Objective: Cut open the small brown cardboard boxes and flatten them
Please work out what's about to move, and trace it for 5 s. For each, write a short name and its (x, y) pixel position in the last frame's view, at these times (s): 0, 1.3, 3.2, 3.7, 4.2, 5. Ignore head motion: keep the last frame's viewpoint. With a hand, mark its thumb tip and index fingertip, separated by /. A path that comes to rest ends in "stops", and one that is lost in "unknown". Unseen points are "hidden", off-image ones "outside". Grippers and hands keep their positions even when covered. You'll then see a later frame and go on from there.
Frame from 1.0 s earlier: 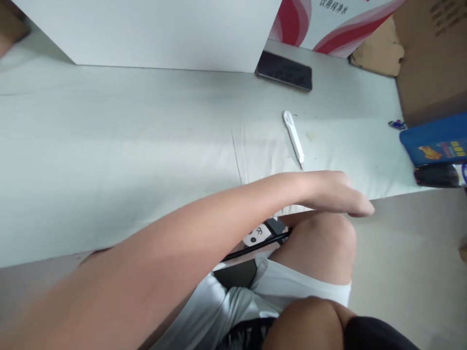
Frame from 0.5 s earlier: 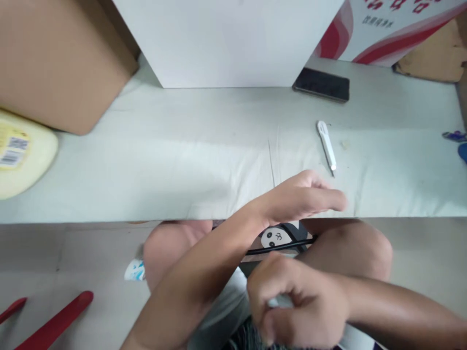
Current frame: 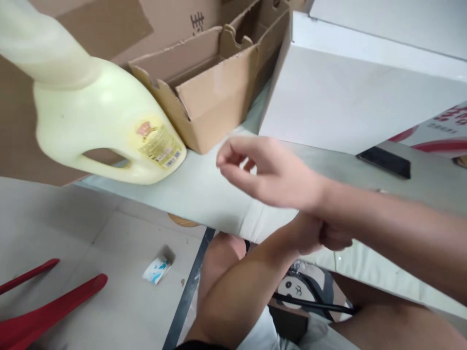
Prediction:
small brown cardboard box: (201, 89) (352, 193) (335, 197) (322, 193) (311, 189) (307, 198)
right hand: (227, 169)/(224, 175) outside unknown

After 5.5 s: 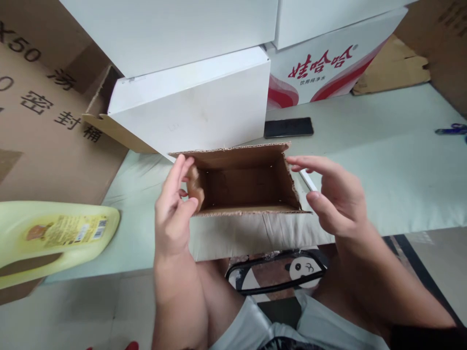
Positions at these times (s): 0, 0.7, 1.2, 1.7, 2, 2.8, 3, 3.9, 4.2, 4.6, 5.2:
small brown cardboard box: (241, 181) (246, 188) (238, 171) (224, 150) (249, 175) (259, 191) (270, 188) (273, 187) (272, 187) (273, 187) (271, 182)
white utility knife: (308, 181) (308, 181) (308, 181) (308, 181) (308, 181) (296, 163) (312, 154) (321, 152) (311, 148) (309, 158) (294, 207)
left hand: (196, 195)/(188, 159) (219, 193)/(195, 159) (225, 204)/(208, 168) (189, 177)/(209, 163) (211, 180)/(204, 166) (234, 210)/(240, 181) (253, 214)/(265, 199) (259, 217)/(265, 199) (260, 217)/(265, 198) (261, 218)/(264, 199) (254, 211)/(265, 197)
right hand: (302, 192)/(290, 164) (280, 192)/(291, 139) (291, 206)/(282, 157) (281, 212)/(278, 148) (283, 224)/(260, 209) (294, 170)/(293, 168) (304, 158)/(308, 154) (326, 143)/(311, 173) (310, 153)/(305, 173) (300, 154)/(299, 170) (291, 208)/(285, 205)

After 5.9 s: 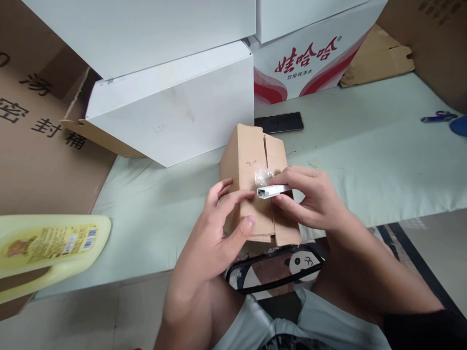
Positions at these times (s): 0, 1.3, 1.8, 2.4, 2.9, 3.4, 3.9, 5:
small brown cardboard box: (260, 181) hidden (218, 167) hidden hidden (246, 161) (244, 156) (229, 159)
white utility knife: (273, 192) (290, 177) (287, 168) (291, 184) (346, 212) (301, 191) (273, 157) (260, 186)
right hand: (272, 194)/(270, 194) (284, 186)/(283, 188) (282, 175)/(279, 177) (299, 194)/(285, 192) (353, 228)/(334, 221) (306, 205)/(293, 198) (275, 187)/(260, 153) (276, 195)/(251, 183)

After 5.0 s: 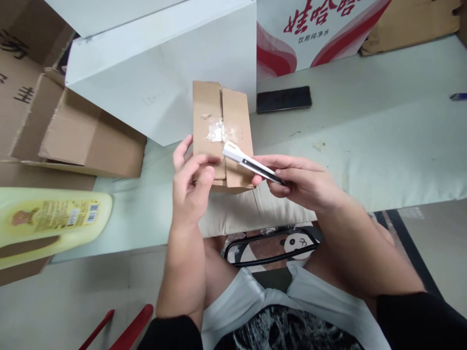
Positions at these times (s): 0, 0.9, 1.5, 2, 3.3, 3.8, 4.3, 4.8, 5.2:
small brown cardboard box: (223, 134) (241, 140) (241, 140) (237, 142) (241, 144) (254, 146) (258, 147) stops
white utility knife: (254, 164) (261, 163) (257, 168) (297, 152) (281, 149) (322, 164) (311, 175) (301, 187) (294, 191)
left hand: (212, 168)/(217, 162) (239, 180)/(229, 181) (244, 175)/(221, 185) (236, 180)/(221, 176) (234, 176)/(226, 178) (249, 186)/(246, 182) (258, 189)/(263, 178) (254, 184)/(259, 177) (256, 182)/(259, 175)
right hand: (271, 175)/(246, 162) (261, 166)/(256, 173) (251, 173)/(250, 179) (290, 136)/(287, 147) (283, 148)/(275, 128) (295, 151)/(292, 161) (290, 159)/(289, 160) (283, 172)/(282, 175) (283, 176)/(278, 179)

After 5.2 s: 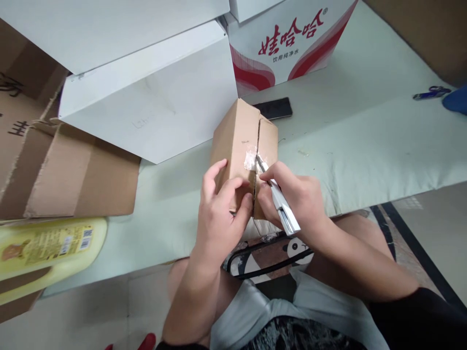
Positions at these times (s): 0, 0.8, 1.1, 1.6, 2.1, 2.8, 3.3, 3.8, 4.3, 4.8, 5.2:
small brown cardboard box: (245, 158) (238, 157) (243, 158) (246, 158) (247, 157) (243, 158) (234, 160) (229, 162) (235, 170) (239, 167) (241, 167)
white utility knife: (279, 198) (308, 218) (295, 191) (283, 198) (281, 208) (311, 203) (277, 173) (275, 170) (270, 178) (270, 178) hidden
left hand: (245, 193)/(247, 186) (240, 190)/(235, 183) (243, 192)/(245, 185) (243, 192)/(246, 186) (243, 189)/(245, 186) (238, 188)/(235, 182) (230, 193)/(224, 184) (224, 194)/(218, 184) (222, 206)/(221, 184) (228, 211)/(224, 187) (232, 210)/(228, 188)
right hand: (267, 185)/(263, 188) (279, 195)/(275, 201) (276, 176)/(273, 179) (267, 187)/(269, 189) (268, 192)/(267, 198) (284, 198)/(282, 205) (280, 174)/(275, 164) (280, 174)/(270, 172) (269, 167)/(269, 162) (270, 168)/(268, 164) (266, 171)/(262, 169)

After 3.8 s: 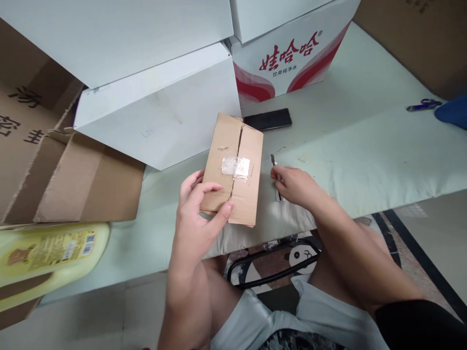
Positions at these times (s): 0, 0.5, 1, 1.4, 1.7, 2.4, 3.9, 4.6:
small brown cardboard box: (233, 169) (238, 177) (242, 175) (244, 174) (245, 173) stops
left hand: (227, 200)/(221, 190) (226, 212)/(225, 191) (231, 217)/(227, 194) (235, 216)/(231, 195) (236, 215)/(232, 193) (240, 212)/(228, 189) (242, 211)/(227, 188) (245, 212)/(229, 189)
right hand: (281, 181)/(272, 179) (270, 174)/(270, 169) (271, 176)/(270, 172) (268, 178)/(264, 176) (269, 177)/(265, 176) (266, 181)/(262, 174) (264, 178)/(261, 177) (266, 176)/(263, 178)

